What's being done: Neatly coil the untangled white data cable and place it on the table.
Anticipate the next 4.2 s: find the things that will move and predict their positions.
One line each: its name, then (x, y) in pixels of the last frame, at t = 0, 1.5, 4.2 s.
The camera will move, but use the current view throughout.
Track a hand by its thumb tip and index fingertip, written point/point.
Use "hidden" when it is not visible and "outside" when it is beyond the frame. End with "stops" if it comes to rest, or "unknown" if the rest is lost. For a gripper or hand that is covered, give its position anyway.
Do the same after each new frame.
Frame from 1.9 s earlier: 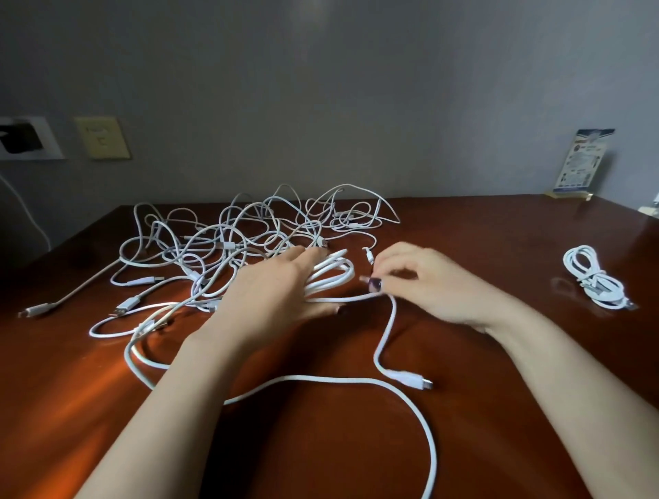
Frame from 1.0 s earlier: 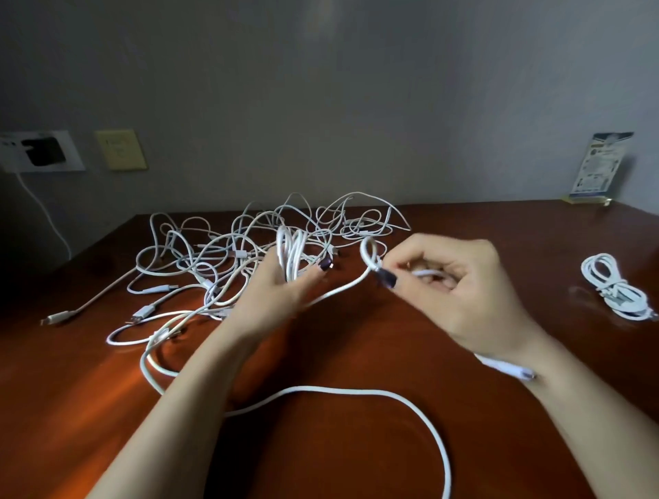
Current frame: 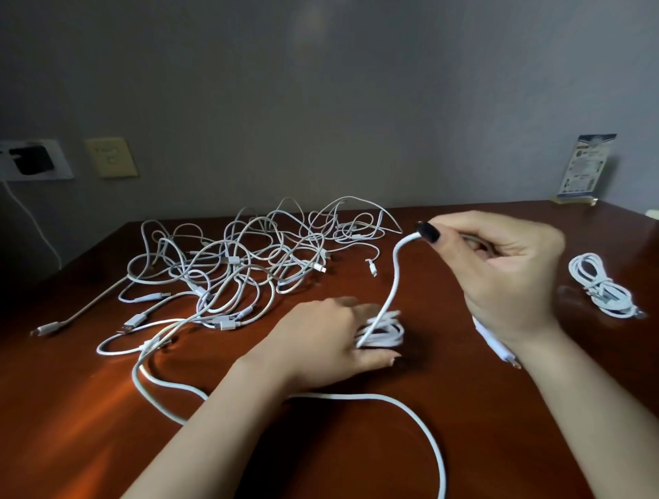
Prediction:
white data cable with orange-tipped plug: (379, 330) (361, 312) (396, 324)
left hand: (402, 359)/(388, 304) (354, 276)/(348, 305) (380, 279)/(378, 276)
right hand: (424, 218)/(426, 223) (357, 273)/(364, 279) (364, 248)/(385, 272)

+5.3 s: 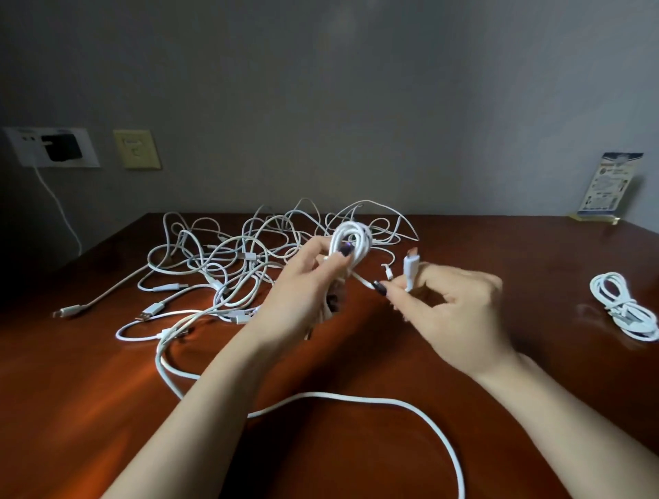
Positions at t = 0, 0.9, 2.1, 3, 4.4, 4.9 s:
white data cable with orange-tipped plug: (348, 252) (395, 310) (371, 291) (373, 289) (377, 294) (388, 285)
left hand: (349, 265)/(350, 274) (409, 312)/(399, 317) (360, 282)/(374, 307) (359, 283)/(371, 310) (390, 309)/(391, 285) (387, 301)/(397, 262)
right hand: (385, 274)/(398, 296) (377, 283)/(396, 295) (389, 275)/(377, 233) (384, 283)/(368, 282) (397, 278)/(398, 287) (407, 260)/(403, 272)

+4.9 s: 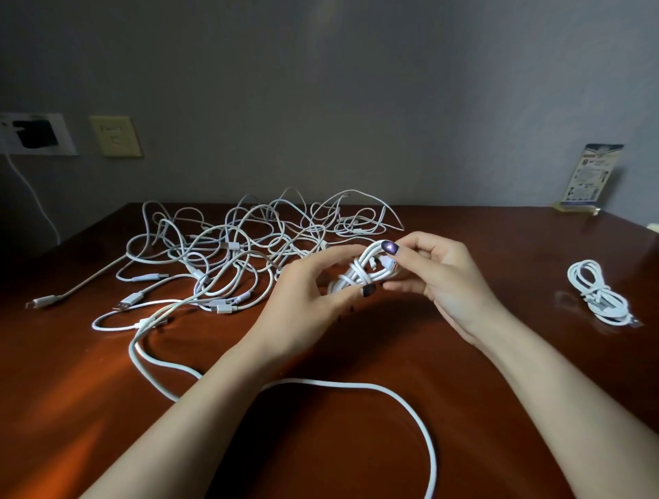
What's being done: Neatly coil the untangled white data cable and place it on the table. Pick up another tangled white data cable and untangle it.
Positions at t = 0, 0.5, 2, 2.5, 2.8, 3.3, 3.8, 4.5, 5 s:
white data cable with orange-tipped plug: (362, 271) (356, 269) (614, 278) (632, 292) stops
white data cable: (371, 387) (371, 387) (371, 387) (371, 387) (347, 413) (301, 464) (382, 278) (457, 160) (429, 226)
left hand: (367, 289)/(377, 249) (360, 280)/(371, 253) (516, 312)/(525, 311) (393, 338)/(412, 334) unknown
right hand: (386, 247)/(383, 259) (381, 251)/(374, 260) (628, 278)/(638, 271) (452, 308)/(448, 298) (270, 483)/(268, 364) (282, 325)/(288, 287) (375, 225)/(385, 234) (477, 176)/(472, 186) (458, 221)/(449, 219)

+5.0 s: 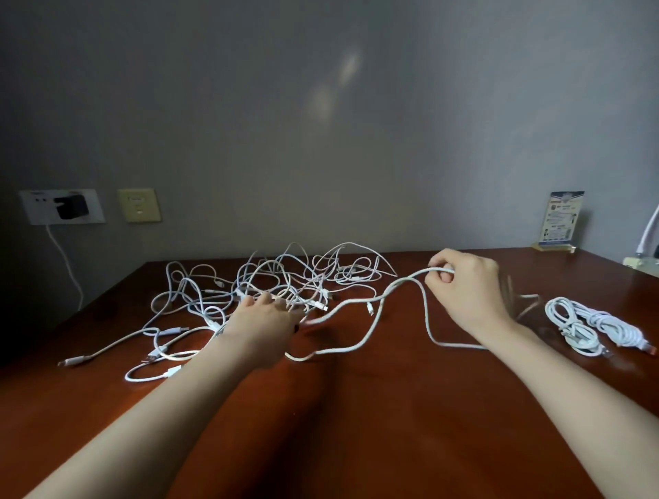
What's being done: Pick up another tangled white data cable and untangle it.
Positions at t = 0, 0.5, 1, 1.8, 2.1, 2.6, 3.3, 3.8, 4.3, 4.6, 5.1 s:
white data cable: (412, 277) (363, 300) (349, 322) (387, 207) (383, 80) outside (387, 130) (389, 250) (357, 356) (338, 363) (337, 358)
left hand: (285, 319)/(311, 296) (287, 281)/(304, 287) (307, 281)/(326, 263) (314, 354)/(319, 292) (291, 276)/(291, 281) (301, 193)/(318, 199) (318, 164)/(326, 151) (314, 284)/(293, 246) (337, 348)/(320, 323) (331, 384)/(303, 326) (262, 338)/(265, 338)
right hand: (436, 271)/(429, 270) (402, 281)/(377, 272) (340, 348)/(347, 339) (363, 221)/(405, 240) (362, 104)/(412, 109) outside (385, 142)/(388, 117) (389, 268)/(393, 230) (360, 361)/(363, 357) (342, 380)/(331, 367) (361, 319)/(365, 324)

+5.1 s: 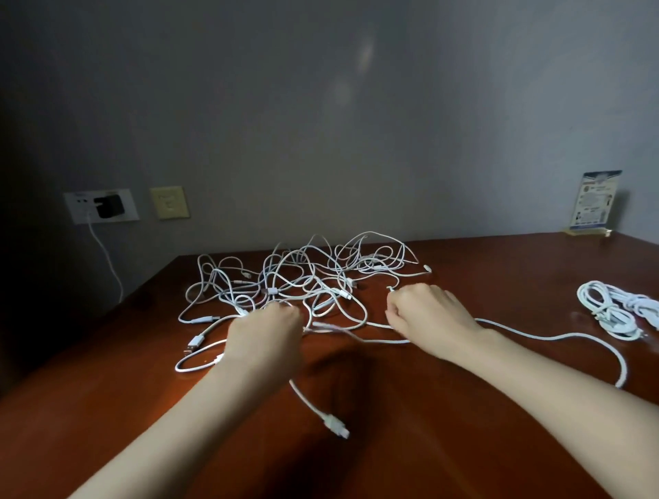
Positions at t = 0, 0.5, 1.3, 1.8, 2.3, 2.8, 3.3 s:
white data cable: (366, 337) (349, 218) (341, 289) (351, 308) (364, 296) (369, 312) (376, 321)
left hand: (291, 321)/(294, 322) (303, 195)/(340, 212) (312, 245)/(316, 252) (298, 268)/(302, 250) (367, 269)/(382, 282) (349, 272)/(360, 261) (364, 273)/(373, 286)
right hand: (386, 303)/(390, 309) (350, 234)/(335, 241) (365, 295)/(353, 275) (363, 298)/(371, 306) (355, 304)/(364, 309) (386, 276)/(401, 295) (377, 297)/(400, 315)

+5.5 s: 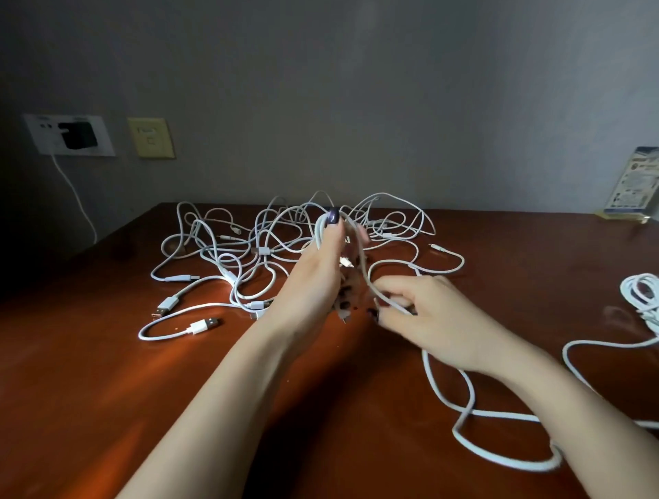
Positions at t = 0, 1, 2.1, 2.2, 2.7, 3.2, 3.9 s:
white data cable: (366, 278) (326, 291) (362, 303) (360, 311) (345, 313) (378, 294) (330, 253)
left hand: (343, 214)/(373, 250) (268, 216)/(290, 223) (333, 218)/(371, 268) (298, 213)/(337, 252) (321, 217)/(351, 241) (427, 319)/(428, 301) (321, 290)/(333, 259)
right hand: (369, 308)/(388, 324) (351, 325)/(326, 324) (379, 284)/(374, 286) (390, 273)/(383, 274) (361, 307)/(358, 311) (389, 279)/(382, 275) (387, 294)/(380, 288)

